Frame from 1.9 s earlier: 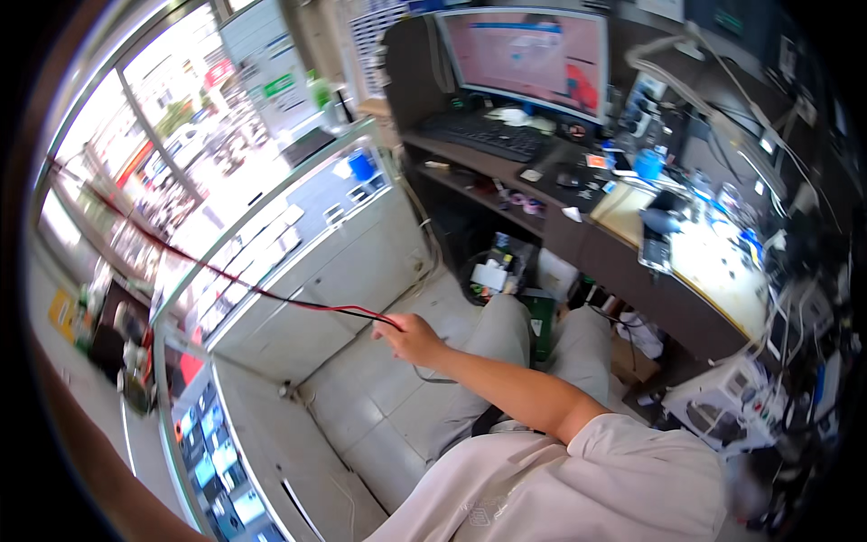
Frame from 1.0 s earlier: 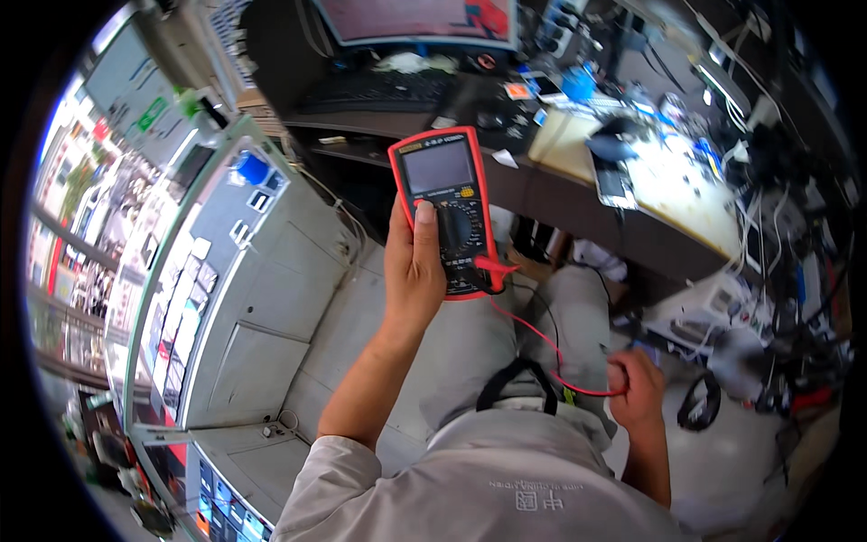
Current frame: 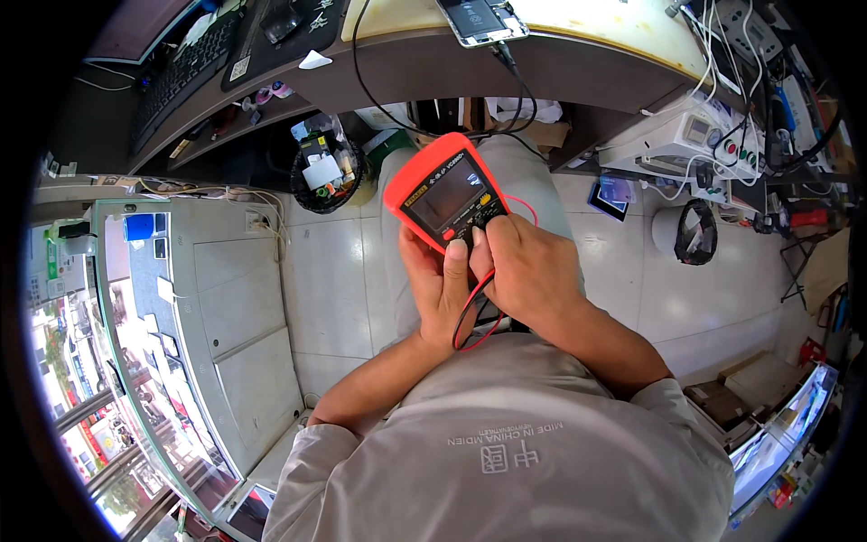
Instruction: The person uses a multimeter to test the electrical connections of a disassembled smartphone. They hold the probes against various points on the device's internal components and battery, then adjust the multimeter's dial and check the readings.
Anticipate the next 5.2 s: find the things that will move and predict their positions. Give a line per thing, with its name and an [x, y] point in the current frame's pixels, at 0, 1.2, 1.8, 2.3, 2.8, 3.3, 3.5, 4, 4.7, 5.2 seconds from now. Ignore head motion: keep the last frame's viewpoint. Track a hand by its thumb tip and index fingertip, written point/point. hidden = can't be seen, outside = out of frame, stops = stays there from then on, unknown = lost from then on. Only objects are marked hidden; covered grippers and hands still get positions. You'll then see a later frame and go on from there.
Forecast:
red digital multimeter: [454, 210] [476, 273] [442, 236] [454, 265] stops
grey test probe with red lead: hidden [614, 397] [471, 264] [483, 177] [412, 32] [462, 26] [469, 26] [456, 31] stops
grey test probe with black lead: hidden hidden [492, 223] [580, 139] [621, 24] [590, 27] [586, 27] [584, 34] stops
left hand: [452, 237]/[434, 203] [494, 276]/[484, 209] [523, 238]/[534, 185] [515, 157]/[533, 103] [463, 11]/[456, 6] [499, 8]/[488, 7] [502, 10]/[489, 10] [494, 16]/[486, 13] stops
right hand: [478, 235]/[501, 247] [553, 391]/[529, 355] [498, 247]/[482, 134] [585, 161]/[564, 85] [586, 12]/[595, 4] [552, 14]/[554, 13] [548, 12]/[552, 12] [542, 17]/[550, 15] stops

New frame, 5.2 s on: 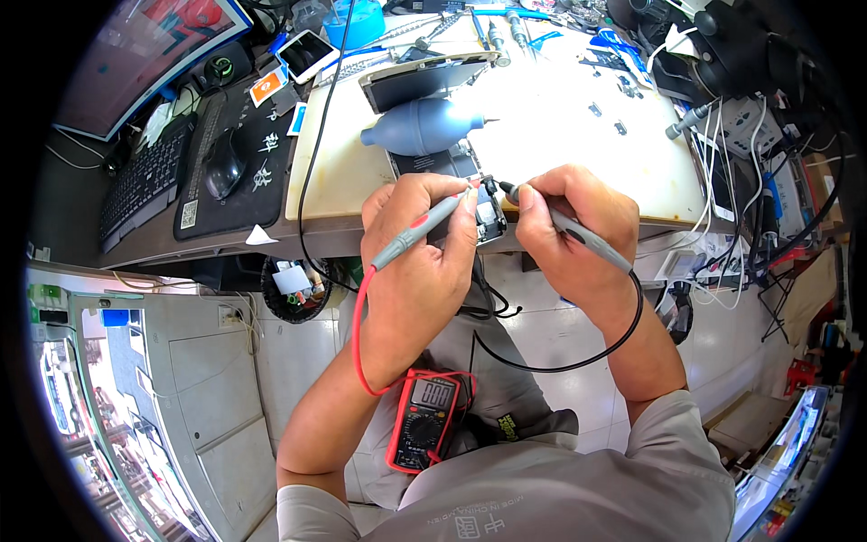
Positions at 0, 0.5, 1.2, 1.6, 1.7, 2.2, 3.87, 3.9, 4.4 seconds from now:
grey test probe with black lead: [569, 228] [569, 232] [560, 236] [557, 239] [558, 239] [556, 240] [576, 217] [576, 218] [561, 231]

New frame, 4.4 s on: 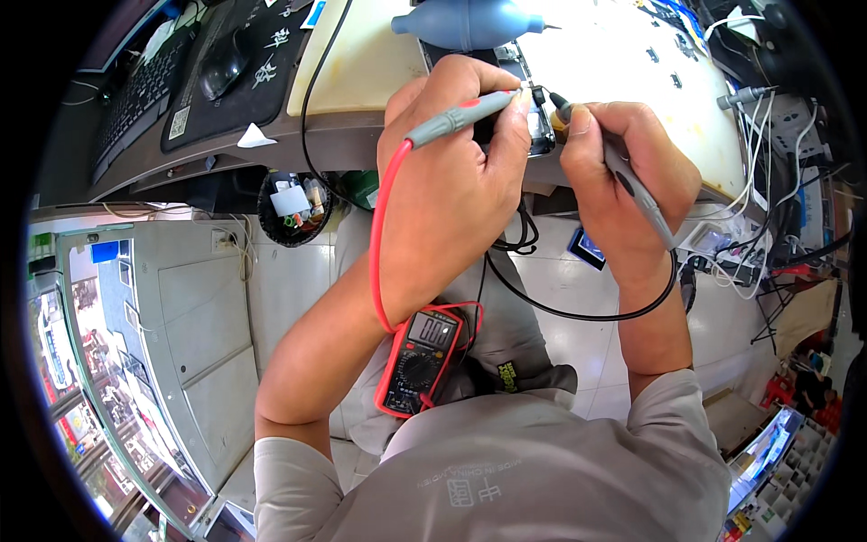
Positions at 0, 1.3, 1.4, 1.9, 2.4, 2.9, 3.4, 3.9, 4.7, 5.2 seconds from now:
grey test probe with red lead: [463, 117] hidden hidden [452, 107] [298, 295] [354, 390] [374, 397] [374, 393] [385, 399] [383, 398]
grey test probe with black lead: [615, 164] [632, 153] [630, 152] [612, 165] [712, 385] [445, 373] [434, 359] [439, 360] stops
left hand: [523, 101]/[505, 92] [523, 90]/[514, 82] [528, 91]/[516, 84] [516, 97]/[501, 87] [389, 214]/[393, 173] [379, 377]/[354, 353] [410, 400]/[379, 370] [412, 397]/[383, 369] stops
right hand: [573, 114]/[584, 120] [586, 106]/[592, 105] [584, 107]/[596, 109] [571, 116]/[581, 124] [720, 318]/[704, 254] [440, 382]/[427, 376] [438, 386]/[428, 388] [445, 379]/[440, 381] [431, 370]/[428, 370] [436, 372]/[431, 376]

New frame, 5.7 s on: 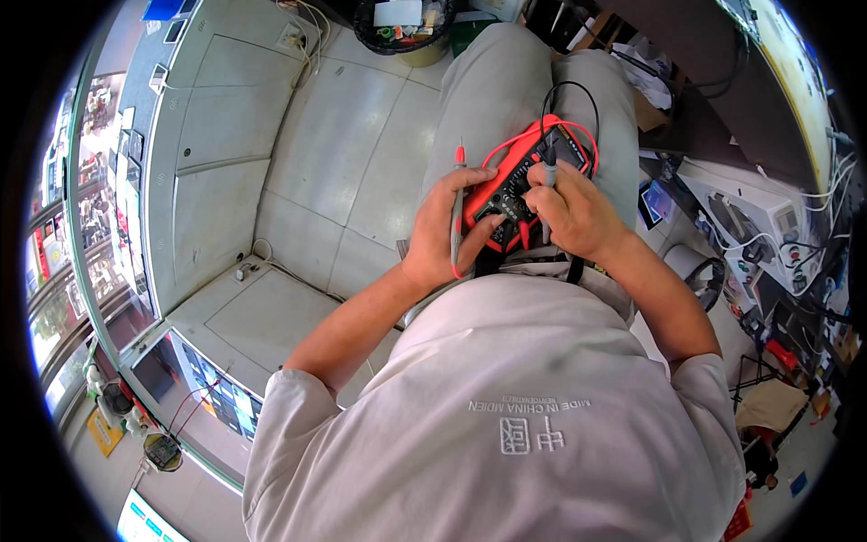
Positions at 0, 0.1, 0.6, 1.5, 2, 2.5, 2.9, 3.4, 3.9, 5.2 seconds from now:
grey test probe with red lead: [458, 207] [458, 207] [447, 244] [451, 247] [450, 245] [447, 246] [447, 246] [457, 205] [473, 201] [473, 200]
grey test probe with black lead: [549, 188] [548, 190] [586, 243] [566, 256] [565, 255] [562, 253] [561, 253] [594, 209] [580, 246] [529, 217]
left hand: [495, 221]/[483, 174] [496, 220]/[484, 173] [470, 224]/[495, 212] [476, 241]/[493, 235] [475, 242]/[491, 235] [473, 239]/[491, 235] [472, 237]/[491, 233] [475, 200]/[490, 179] [491, 199]/[506, 172] [491, 194]/[499, 172]
right hand: [533, 200]/[538, 198] [534, 199]/[538, 198] [566, 235]/[551, 206] [546, 249]/[537, 240] [544, 249]/[535, 241] [542, 248]/[532, 242] [542, 248]/[532, 239] [570, 209]/[581, 185] [579, 210]/[595, 204] [535, 205]/[542, 189]

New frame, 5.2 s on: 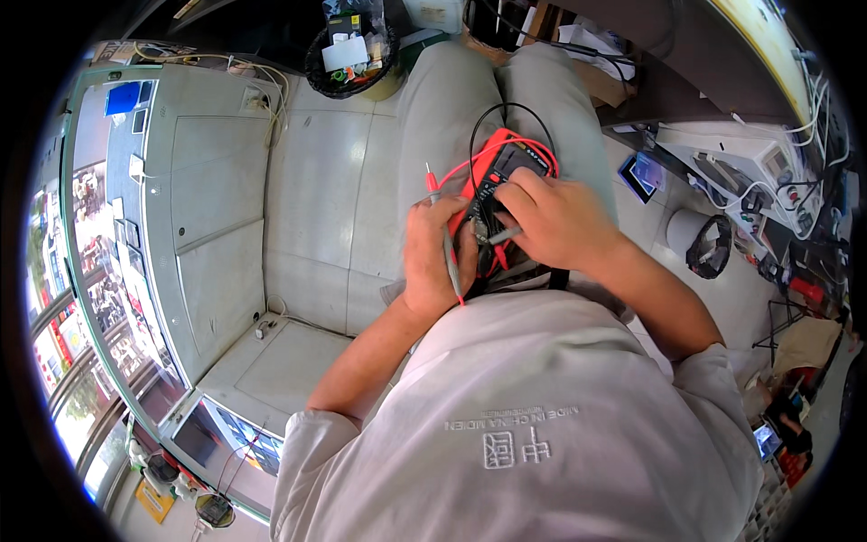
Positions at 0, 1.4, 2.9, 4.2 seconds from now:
red digital multimeter: [494, 201] [496, 198] [504, 198] [526, 166]
grey test probe with red lead: [444, 233] [439, 236] [476, 237] hidden
grey test probe with black lead: [505, 234] [512, 250] [595, 252] [701, 114]
left hand: [462, 221]/[461, 201] [460, 222]/[455, 200] [493, 215]/[509, 189] unknown
right hand: [508, 220]/[512, 203] [511, 218]/[518, 203] [584, 215]/[593, 190] [623, 82]/[609, 56]

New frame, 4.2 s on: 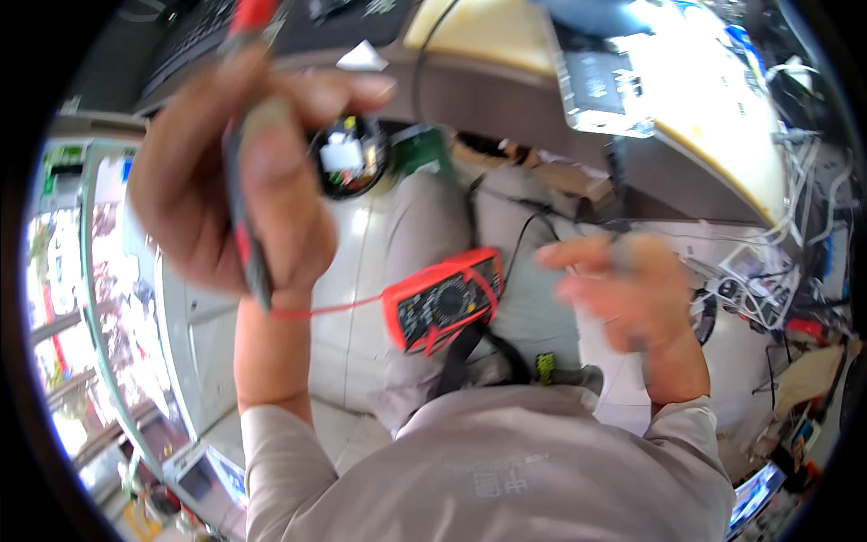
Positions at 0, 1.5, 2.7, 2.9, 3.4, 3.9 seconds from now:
grey test probe with red lead: [241, 163] [571, 82] [577, 89] [575, 91] stops
grey test probe with black lead: [630, 291] [733, 157] [726, 134] [726, 135] [726, 135] [722, 152]
left hand: [248, 133]/[206, 45] [623, 88]/[603, 69] [624, 85]/[614, 76] stops
right hand: [553, 273]/[548, 237] [691, 114]/[692, 105] [671, 96]/[679, 103] stops

